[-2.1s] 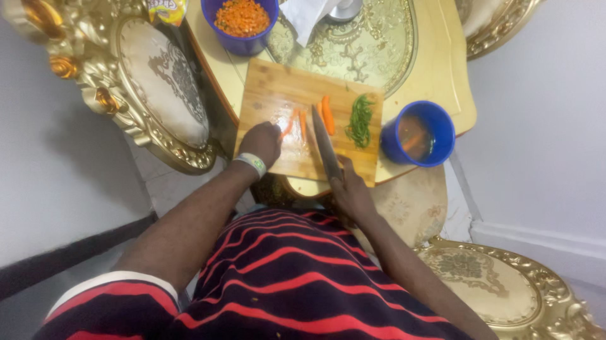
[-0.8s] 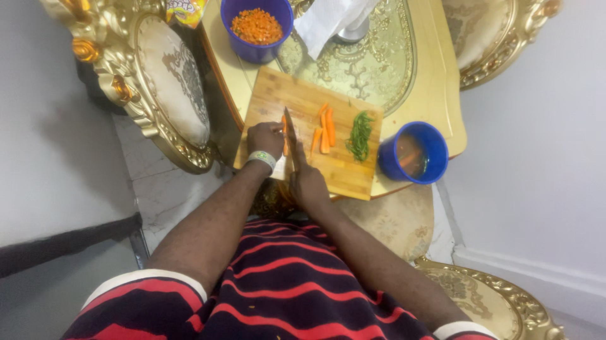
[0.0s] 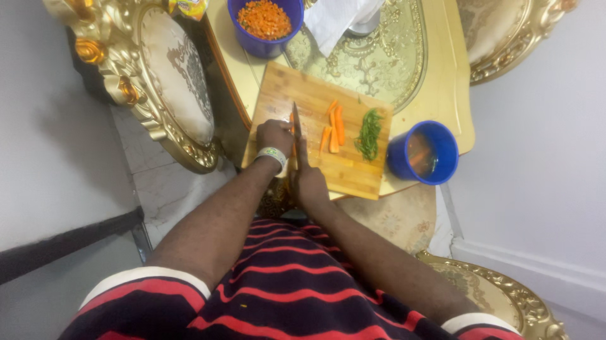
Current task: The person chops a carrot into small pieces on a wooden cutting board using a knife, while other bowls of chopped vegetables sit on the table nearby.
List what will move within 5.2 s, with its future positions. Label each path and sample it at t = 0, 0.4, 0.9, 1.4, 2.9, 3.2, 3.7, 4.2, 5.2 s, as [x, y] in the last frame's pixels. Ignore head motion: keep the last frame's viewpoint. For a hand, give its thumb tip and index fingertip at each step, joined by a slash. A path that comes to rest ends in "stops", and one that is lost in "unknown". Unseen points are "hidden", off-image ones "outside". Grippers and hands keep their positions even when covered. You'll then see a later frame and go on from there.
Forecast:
kitchen knife: [297, 129] [297, 118] [293, 125] [288, 119] [298, 158] [298, 124] [311, 186] [293, 122] [304, 136]
carrot stick: [292, 127] [292, 124] [288, 125] [285, 124] [290, 129] [293, 130] [289, 126] [277, 131] [292, 131]
left hand: [288, 132]/[293, 125] [290, 131]/[295, 125] [286, 134]/[287, 126] [290, 132]/[280, 122] [283, 128]/[286, 130] [283, 127]/[285, 129] [281, 125]/[284, 128] [268, 142]/[268, 135] [289, 129]/[291, 133]
right hand: [292, 170]/[309, 138] [288, 159]/[308, 127] [290, 171]/[307, 136] [287, 163]/[300, 132] [298, 197]/[310, 163] [293, 166]/[306, 131] [323, 216]/[325, 181] [301, 155]/[303, 126] [306, 175]/[314, 144]

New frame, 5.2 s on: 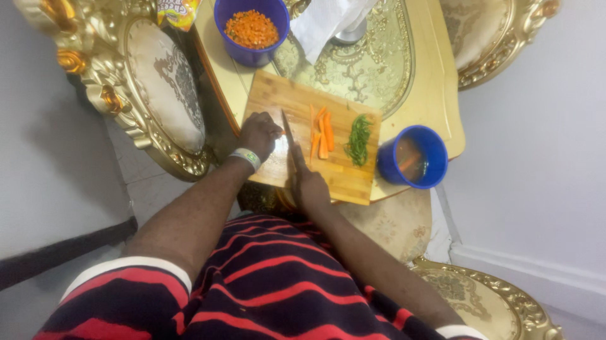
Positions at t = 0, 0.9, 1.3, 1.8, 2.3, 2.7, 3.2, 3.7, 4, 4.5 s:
kitchen knife: [290, 137] [271, 117] [274, 118] [272, 117] [273, 124] [270, 126] stops
left hand: [276, 131]/[278, 135] [267, 130]/[270, 132] [270, 130]/[271, 133] [266, 131]/[271, 130] [270, 131]/[268, 134] [267, 136]/[266, 136] [265, 137]/[264, 138] [262, 134]/[264, 137] [259, 137]/[259, 138] [263, 132]/[260, 136]
right hand: [293, 175]/[300, 144] [279, 153]/[281, 123] [282, 155]/[287, 123] [281, 157]/[273, 128] [280, 168]/[286, 136] [278, 166]/[281, 134] [275, 160]/[280, 132] [280, 161]/[283, 133] stops

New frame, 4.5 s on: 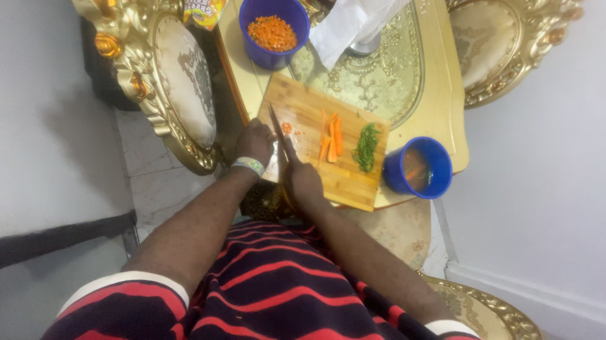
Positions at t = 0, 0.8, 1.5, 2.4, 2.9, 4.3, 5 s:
kitchen knife: [278, 130] [280, 126] [277, 126] [275, 128] [274, 131] [277, 134] [282, 149]
left hand: [273, 135]/[270, 138] [270, 139]/[278, 136] [280, 135]/[269, 123] [272, 135]/[268, 130] [271, 133]/[268, 128] [271, 136]/[259, 110] [256, 129]/[234, 94]
right hand: [287, 166]/[289, 135] [286, 163]/[292, 134] [283, 163]/[287, 136] [284, 171]/[287, 137] [285, 173]/[288, 140] [286, 176]/[289, 144] [297, 177]/[302, 176]

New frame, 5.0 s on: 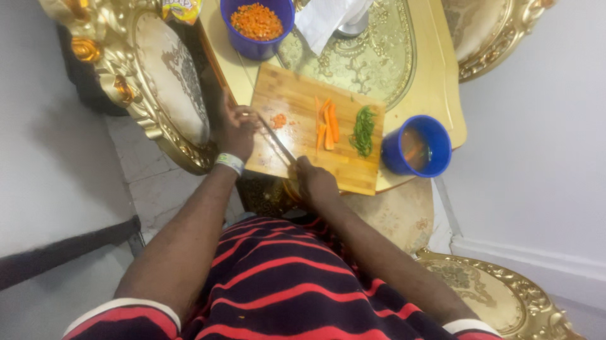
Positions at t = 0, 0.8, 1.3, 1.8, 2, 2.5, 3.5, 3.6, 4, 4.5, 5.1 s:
kitchen knife: [279, 143] [284, 111] [286, 133] [333, 174] [345, 161] [346, 132] [309, 68] [309, 70] [308, 107] [317, 117] [303, 153]
thin carrot strip: [317, 110] [317, 110] [317, 110] hidden hidden hidden [272, 140] [274, 138] [277, 139] [285, 140] [277, 144]
left hand: [251, 125]/[226, 91] [259, 126]/[242, 94] [295, 63]/[299, 56] [320, 97]/[318, 92] [320, 91]/[308, 84] [304, 126]/[307, 123] [258, 149]/[254, 141] [256, 148]/[256, 144] [268, 145]/[263, 137] [268, 150]/[267, 147] [269, 155]/[264, 156]
right hand: [297, 169]/[302, 168] [287, 144]/[294, 143] [298, 142]/[303, 147] [347, 198]/[345, 201] [355, 188]/[351, 194] [350, 159]/[348, 162] [315, 103]/[324, 96] [313, 98]/[322, 93] [315, 131]/[320, 136] [321, 143]/[326, 147] [316, 176]/[322, 181]

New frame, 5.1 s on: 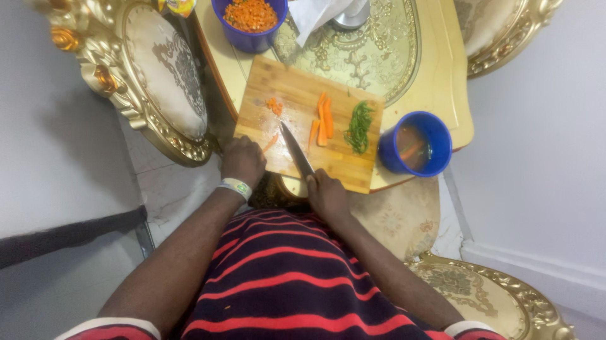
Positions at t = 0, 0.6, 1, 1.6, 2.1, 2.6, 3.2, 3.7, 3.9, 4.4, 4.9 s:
kitchen knife: [297, 153] [287, 146] [269, 139] [261, 123] [263, 123] [260, 117] [260, 120] [259, 120] [258, 121] [259, 121] [260, 114]
thin carrot strip: [270, 144] [258, 137] [256, 130] [256, 131] [256, 129] [255, 128] [255, 128] [251, 126] [245, 133] [252, 128] [252, 128]
left hand: [263, 155]/[258, 156] [255, 143]/[253, 137] [256, 128]/[258, 130] [257, 128]/[258, 129] [255, 127]/[258, 128] [256, 128]/[257, 131] [258, 126]/[259, 127] [251, 127]/[257, 124] [248, 134]/[245, 121] [247, 133]/[249, 135] [247, 134]/[247, 138]
right hand: [309, 177]/[316, 182] [302, 175]/[306, 172] [284, 177]/[281, 140] [277, 160]/[275, 128] [274, 157]/[275, 128] [276, 155]/[274, 125] [275, 154]/[275, 123] [273, 158]/[272, 125] [274, 156]/[273, 124] [276, 160]/[272, 126] [274, 151]/[273, 120]

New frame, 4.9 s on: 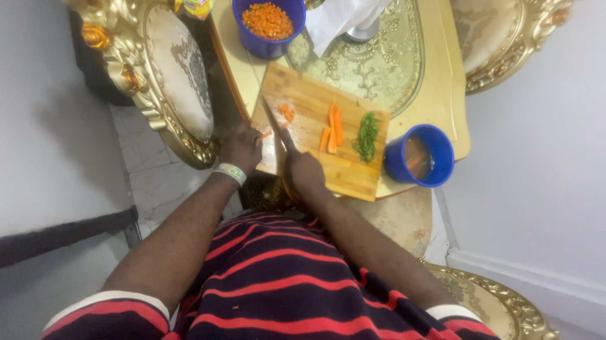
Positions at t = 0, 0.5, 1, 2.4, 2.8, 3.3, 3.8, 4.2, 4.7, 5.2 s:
kitchen knife: [274, 122] [267, 127] [271, 123] [266, 120] [267, 129] [269, 124] [264, 130] [267, 130] [282, 133] [287, 144]
left hand: [258, 141]/[258, 144] [260, 137]/[266, 135] [263, 141]/[263, 140] [261, 137]/[262, 130] [258, 143]/[262, 133] [260, 139]/[260, 135] [260, 140]/[259, 132] [259, 139]/[255, 128] [269, 128]/[264, 118] [283, 90]/[286, 73]
right hand: [286, 159]/[286, 128] [283, 161]/[282, 130] [285, 162]/[284, 128] [282, 161]/[282, 129] [282, 166]/[281, 133] [281, 168]/[281, 134] [278, 168]/[277, 138] [281, 171]/[278, 138] [296, 172]/[297, 142] [299, 170]/[299, 150]

